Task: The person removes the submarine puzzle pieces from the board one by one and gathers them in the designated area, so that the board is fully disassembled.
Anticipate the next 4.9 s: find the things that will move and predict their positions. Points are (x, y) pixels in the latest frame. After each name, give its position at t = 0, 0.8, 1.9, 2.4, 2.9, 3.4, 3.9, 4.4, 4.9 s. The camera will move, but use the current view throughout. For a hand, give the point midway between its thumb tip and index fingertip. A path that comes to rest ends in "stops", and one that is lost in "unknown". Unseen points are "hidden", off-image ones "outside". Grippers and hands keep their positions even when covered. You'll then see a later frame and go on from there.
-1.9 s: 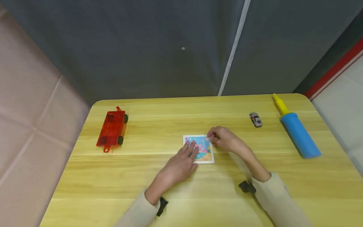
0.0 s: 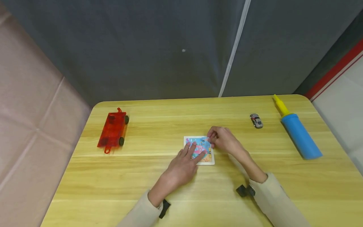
light blue corner puzzle piece: (206, 141) (217, 137) (260, 140) stops
right hand: (208, 140) (221, 135) (266, 137) (267, 137) (266, 136) (213, 133) (204, 139) stops

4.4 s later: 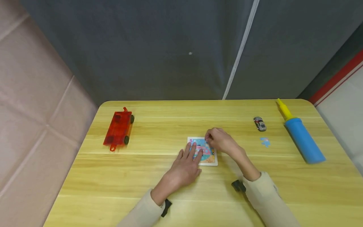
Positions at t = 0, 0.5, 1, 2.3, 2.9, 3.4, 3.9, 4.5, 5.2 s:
light blue edge puzzle piece with dark spot: (201, 142) (201, 142) (201, 142) (201, 142) (203, 140) (232, 136) (247, 138) (249, 138) hidden
right hand: (206, 142) (206, 140) (206, 142) (206, 140) (208, 138) (238, 133) (253, 135) (257, 136) (241, 135)

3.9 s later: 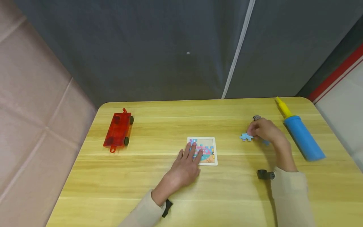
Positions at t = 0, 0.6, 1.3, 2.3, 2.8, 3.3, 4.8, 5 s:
blue and purple corner puzzle piece: (193, 141) (193, 141) (193, 141) (193, 141) (193, 141) (193, 142) (196, 140) (206, 139)
right hand: (252, 134) (256, 134) (240, 133) (201, 142) (200, 141) (201, 140) (198, 137) (208, 135)

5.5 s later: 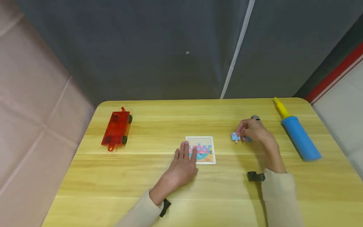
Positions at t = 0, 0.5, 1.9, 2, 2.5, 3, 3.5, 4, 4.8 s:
right hand: (239, 134) (240, 135) (211, 146) stops

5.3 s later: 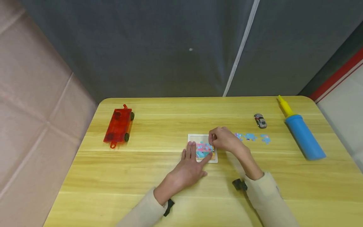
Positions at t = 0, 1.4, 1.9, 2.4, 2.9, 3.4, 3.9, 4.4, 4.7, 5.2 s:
pink and blue edge puzzle piece: (210, 148) (269, 149) (272, 151) stops
left hand: (210, 165) (206, 162) (204, 162) (203, 163) (204, 162) (203, 164) stops
right hand: (213, 143) (275, 147) (281, 149) (258, 141) (208, 142) (205, 147) (205, 145) stops

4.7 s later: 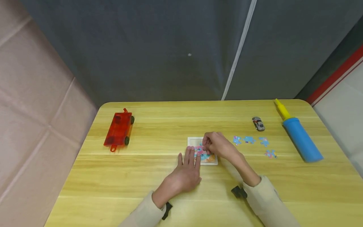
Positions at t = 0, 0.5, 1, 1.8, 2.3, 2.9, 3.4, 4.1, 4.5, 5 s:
mostly pink puzzle piece: (202, 149) (202, 150) (202, 151) (202, 151) (202, 151) (203, 151) (203, 151) (227, 145) (258, 151) (255, 152)
right hand: (205, 148) (207, 147) (207, 147) (207, 147) (207, 148) (208, 148) (207, 147) (231, 143) (261, 149) (259, 150)

